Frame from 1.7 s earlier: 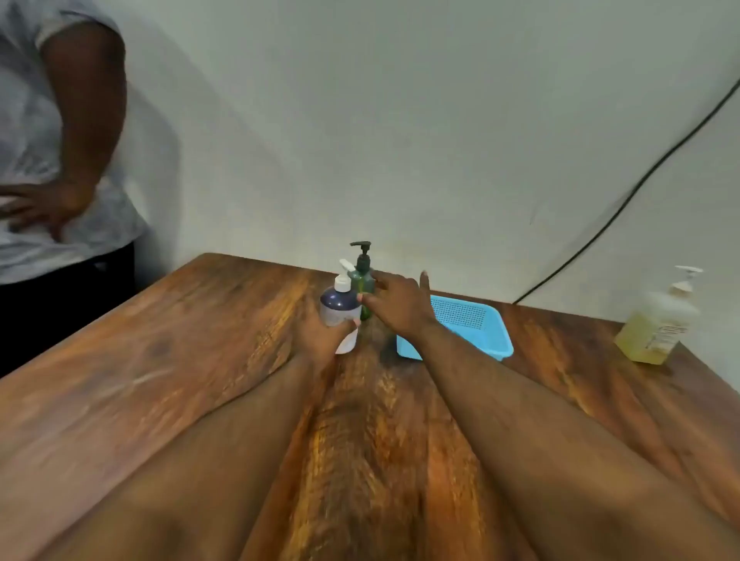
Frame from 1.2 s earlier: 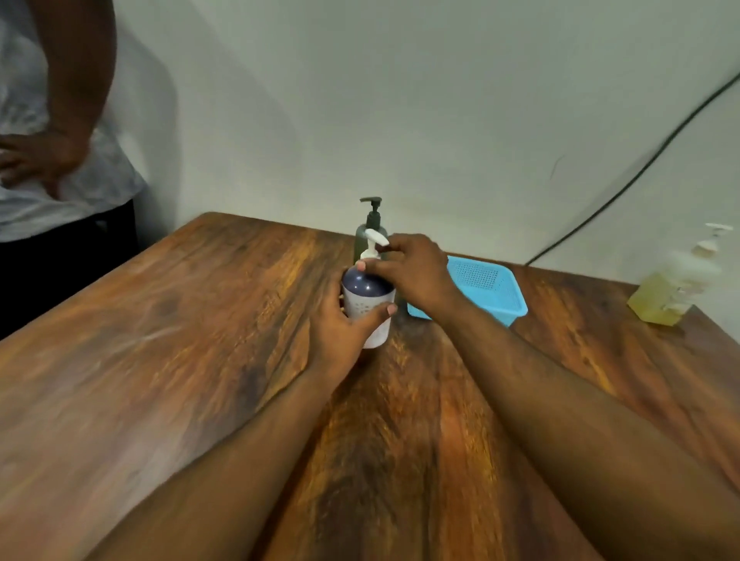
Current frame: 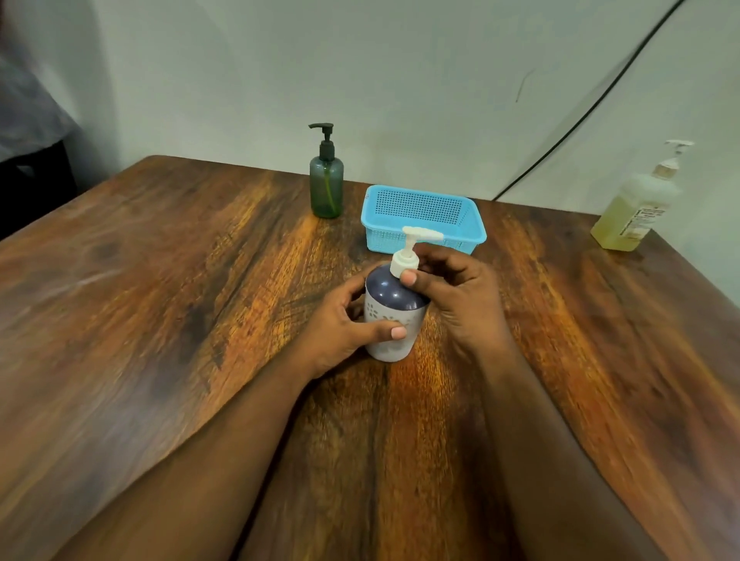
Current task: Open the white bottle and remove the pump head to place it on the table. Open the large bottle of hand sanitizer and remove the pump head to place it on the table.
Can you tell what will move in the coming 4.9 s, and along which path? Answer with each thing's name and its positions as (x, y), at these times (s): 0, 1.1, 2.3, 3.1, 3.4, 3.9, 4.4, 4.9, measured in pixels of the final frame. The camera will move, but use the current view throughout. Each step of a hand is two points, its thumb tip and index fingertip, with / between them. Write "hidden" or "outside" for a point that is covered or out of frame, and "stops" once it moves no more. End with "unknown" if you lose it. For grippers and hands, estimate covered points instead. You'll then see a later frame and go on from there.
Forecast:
white bottle with dark blue top: (393, 315) (411, 310) (412, 309) (411, 309) (383, 297) (379, 299) (379, 292) (379, 292)
white pump head: (405, 260) (417, 256) (423, 244) (557, 192) (493, 265) (420, 331) (421, 330) (419, 320)
left hand: (401, 336)/(397, 272) (415, 328)/(419, 277) (408, 329)/(416, 274) (415, 329)/(414, 272) (390, 314)/(380, 248) (392, 315)/(364, 245) (376, 282)/(327, 233) (544, 329)/(537, 285)
right hand: (405, 276)/(411, 248) (412, 269)/(438, 238) (431, 253)/(439, 221) (552, 201)/(579, 175) (493, 281)/(504, 256) (435, 349)/(418, 335) (445, 350)/(424, 328) (561, 329)/(545, 300)

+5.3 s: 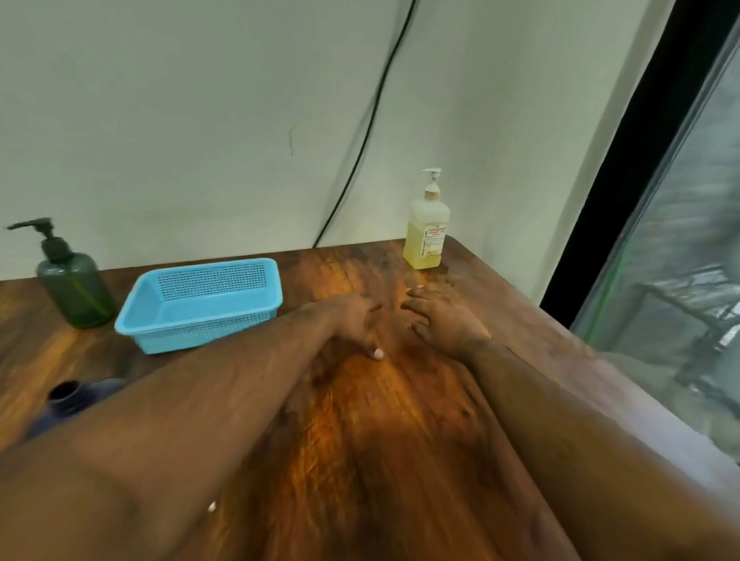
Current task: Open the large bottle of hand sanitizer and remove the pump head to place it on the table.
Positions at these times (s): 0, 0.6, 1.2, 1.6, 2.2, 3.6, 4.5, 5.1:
large translucent bottle of yellow hand sanitizer: (425, 232) (425, 232) (425, 236) (424, 291) (304, 404) (287, 406) (299, 396) (299, 401)
white pump head with cream collar: (432, 191) (432, 191) (427, 196) (440, 235) (307, 333) (287, 338) (278, 338) (282, 341)
left hand: (382, 356)/(381, 301) (396, 336)/(403, 284) (392, 338)/(399, 291) (401, 346)/(379, 290) (286, 435)/(285, 370) (324, 445)/(263, 366) (333, 437)/(273, 363) (336, 443)/(273, 366)
right hand: (408, 312)/(399, 299) (415, 258)/(445, 235) (414, 255)/(437, 231) (415, 317)/(440, 288) (309, 457)/(342, 387) (300, 351)/(308, 309) (293, 339)/(288, 291) (277, 342)/(284, 309)

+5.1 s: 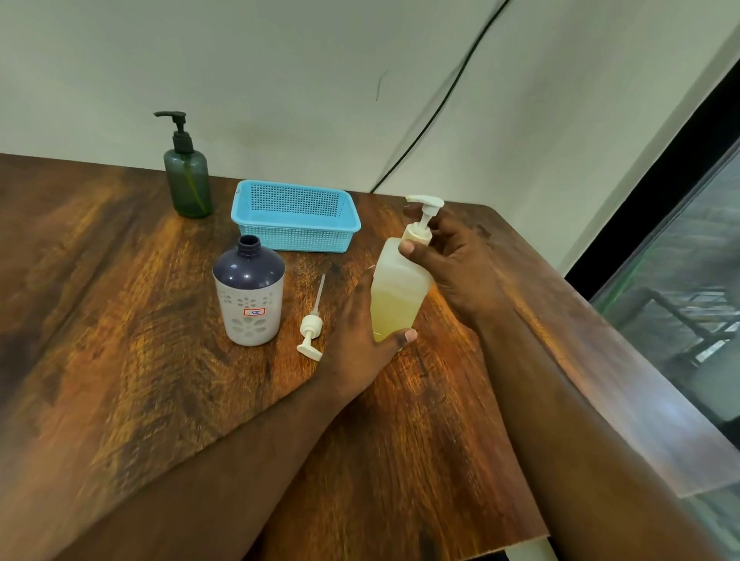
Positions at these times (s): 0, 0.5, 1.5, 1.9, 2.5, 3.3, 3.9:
white pump head with cream collar: (417, 234) (421, 235) (467, 175) (485, 149) (616, 130) (435, 329) (427, 328)
left hand: (416, 328)/(372, 266) (412, 323)/(374, 267) (408, 320)/(373, 267) (408, 320)/(374, 267) (410, 322)/(375, 268) (409, 321)/(379, 265) (400, 312)/(351, 251)
right hand: (404, 237)/(407, 217) (404, 248)/(416, 218) (457, 194)/(471, 162) (471, 168)/(486, 125) (578, 154)/(623, 99) (440, 336)/(424, 311) (424, 294)/(445, 254)

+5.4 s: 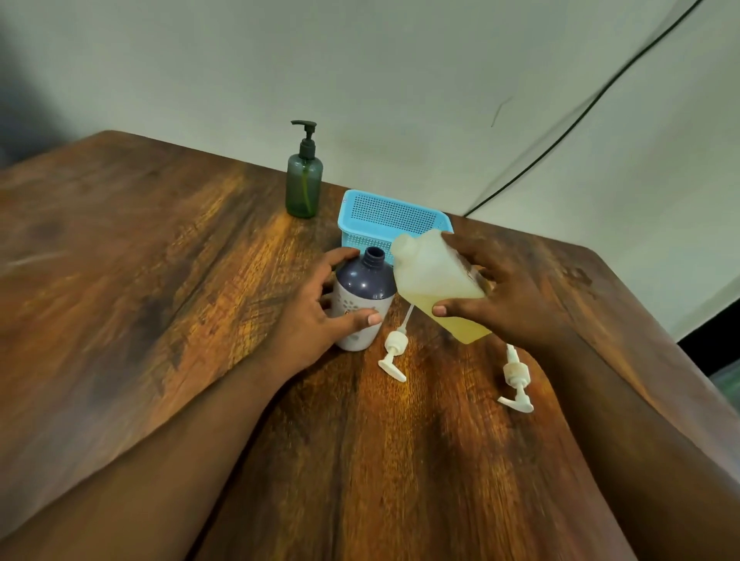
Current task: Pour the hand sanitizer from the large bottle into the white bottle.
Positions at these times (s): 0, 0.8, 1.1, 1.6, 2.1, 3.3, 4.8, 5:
large translucent bottle of yellow hand sanitizer: (442, 286) (442, 270) (443, 266) (446, 261) stops
right hand: (436, 301)/(449, 233) (446, 283)/(439, 213) (441, 281)/(432, 209) stops

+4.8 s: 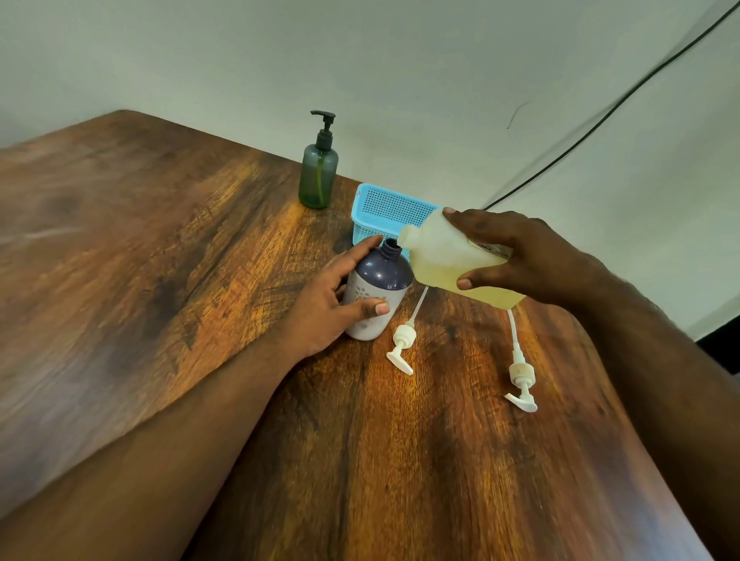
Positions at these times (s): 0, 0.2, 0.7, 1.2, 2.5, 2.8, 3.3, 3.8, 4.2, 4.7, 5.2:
left hand: (386, 306)/(376, 236) (386, 306)/(376, 237) (386, 306)/(375, 236) (385, 308)/(376, 238) (366, 273)/(374, 241) (373, 271)/(376, 241) (373, 272)/(375, 241) (369, 274)/(374, 242) stops

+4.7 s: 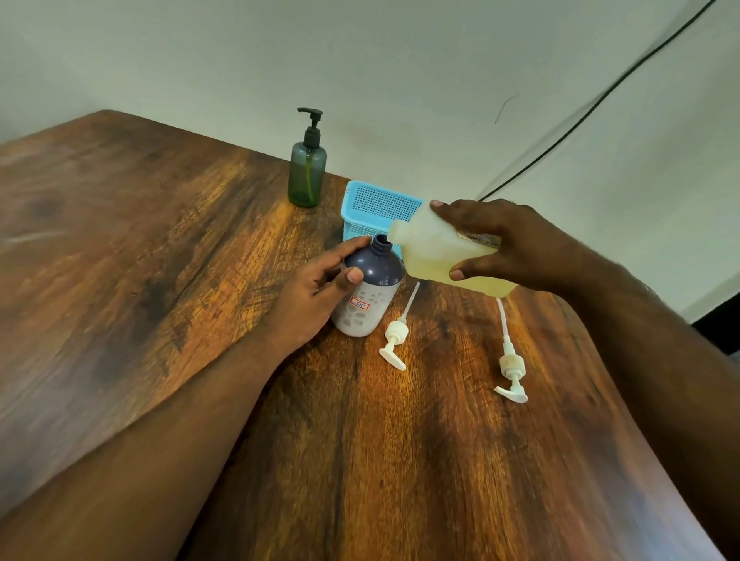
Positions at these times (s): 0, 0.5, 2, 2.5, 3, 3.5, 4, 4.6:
large translucent bottle of yellow hand sanitizer: (454, 249) (455, 250) (456, 249) (456, 250) (456, 248) (455, 248) (455, 249) (456, 273)
right hand: (447, 265)/(434, 197) (448, 264)/(430, 197) (448, 265)/(431, 196) (447, 267)/(429, 198) (446, 263)/(431, 194) (450, 263)/(430, 197) (448, 263)/(434, 195) (450, 286)/(445, 216)

